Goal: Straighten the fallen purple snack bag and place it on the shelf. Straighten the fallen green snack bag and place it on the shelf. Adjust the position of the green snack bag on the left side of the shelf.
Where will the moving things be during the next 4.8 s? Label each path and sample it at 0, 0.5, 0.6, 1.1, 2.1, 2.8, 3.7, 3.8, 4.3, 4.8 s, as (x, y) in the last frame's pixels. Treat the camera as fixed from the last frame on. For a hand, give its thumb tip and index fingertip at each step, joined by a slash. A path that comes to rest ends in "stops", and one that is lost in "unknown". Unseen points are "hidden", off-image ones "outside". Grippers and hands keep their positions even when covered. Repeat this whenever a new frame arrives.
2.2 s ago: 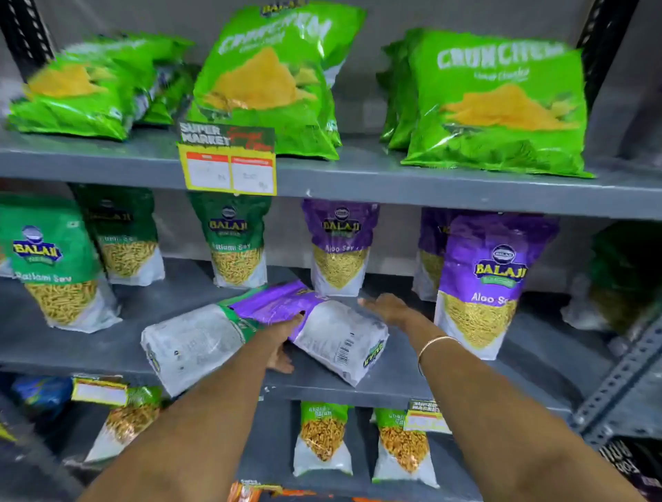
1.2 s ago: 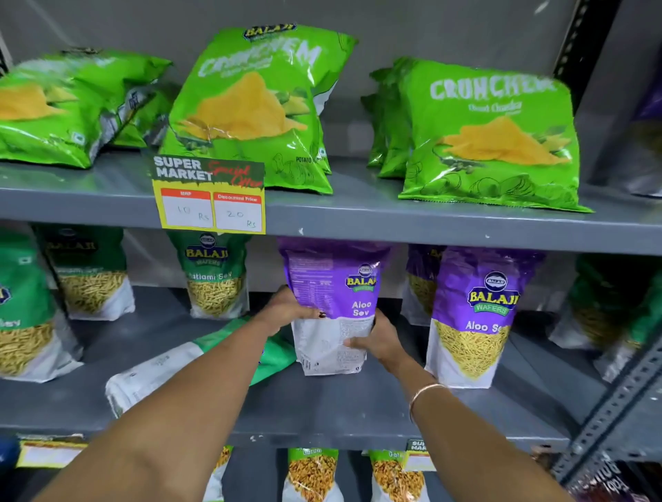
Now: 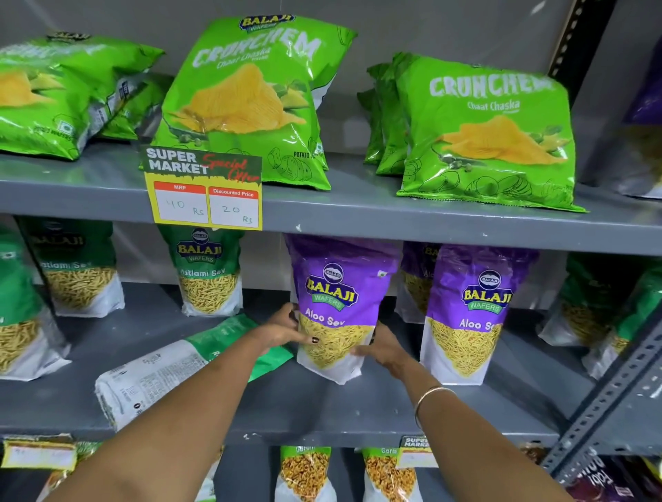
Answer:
green Ratlami Sev snack bag: (186, 367) (186, 367) (186, 367) (136, 382) (133, 301) (146, 305) (175, 299) stops
green Ratlami Sev snack bag: (21, 308) (21, 308) (21, 308) (21, 308) (21, 308) (21, 308) (21, 308) (21, 308) (21, 308) (2, 304)
left hand: (310, 344)/(302, 316) (305, 348)/(290, 323) (290, 343)/(273, 322) (169, 351)/(169, 356) (152, 344)/(151, 315) (151, 351)/(160, 309) (165, 340)/(163, 318) (165, 340)/(161, 320) outside outside
right hand: (349, 358)/(356, 331) (350, 356)/(353, 348) (354, 372)/(367, 370) (220, 371)/(224, 396) (183, 324)/(208, 300) (173, 363)/(195, 325) (198, 348)/(212, 319) (198, 346)/(206, 326) (54, 361)/(85, 357) outside/(28, 340)

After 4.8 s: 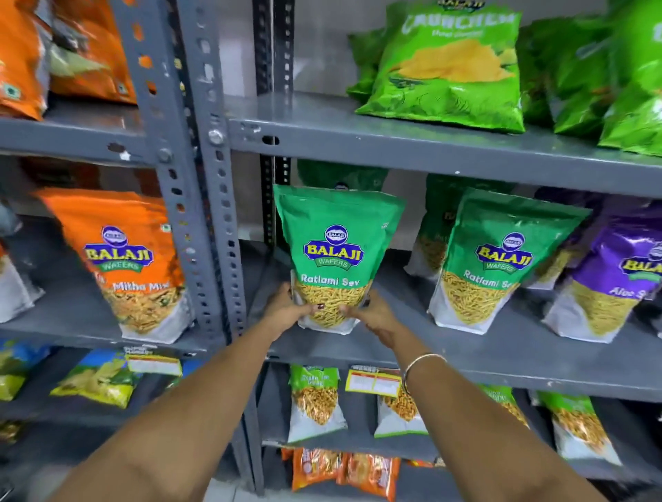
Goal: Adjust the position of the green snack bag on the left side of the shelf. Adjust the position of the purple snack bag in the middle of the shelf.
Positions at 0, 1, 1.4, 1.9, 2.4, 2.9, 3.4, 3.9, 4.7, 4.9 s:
purple Aloo Sev snack bag: (619, 277) (619, 277) (619, 277) (619, 277) (619, 277) (619, 277) (618, 277) (627, 288) (659, 309) (661, 309)
green Ratlami Sev snack bag: (496, 261) (496, 261) (492, 264) (506, 281) (508, 294) stops
green Ratlami Sev snack bag: (334, 259) (316, 280) stops
left hand: (317, 311)/(296, 294) (358, 368)/(348, 383) (454, 316)/(421, 290) (479, 338)/(447, 310) (477, 350)/(443, 326) (474, 368)/(442, 350) (584, 332)/(551, 317) (618, 346)/(564, 326) (632, 366)/(577, 340) (628, 367)/(573, 339)
right hand: (339, 312)/(349, 291) (418, 331)/(430, 331) (495, 316)/(506, 297) (496, 337)/(494, 306) (500, 348)/(500, 313) (509, 347)/(512, 320) (609, 326)/(621, 313) (625, 345)/(615, 318) (648, 366)/(632, 330) (650, 368)/(634, 332)

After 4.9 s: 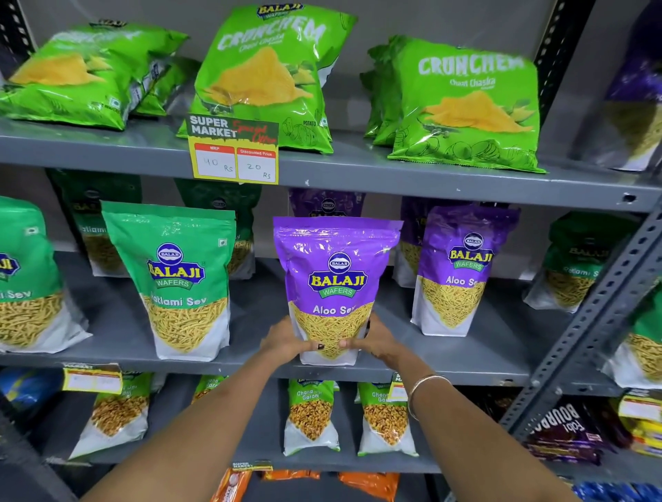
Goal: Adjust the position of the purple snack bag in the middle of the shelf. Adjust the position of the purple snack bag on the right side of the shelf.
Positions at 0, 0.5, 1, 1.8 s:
purple Aloo Sev snack bag: (460, 269) (457, 269) (445, 272) (462, 296)
left hand: (322, 347)/(301, 325) (383, 354)/(374, 359) (446, 319)/(418, 310) (456, 350)/(437, 336)
right hand: (338, 346)/(355, 315) (422, 321)/(450, 313) (457, 320)/(460, 297) (476, 350)/(480, 324)

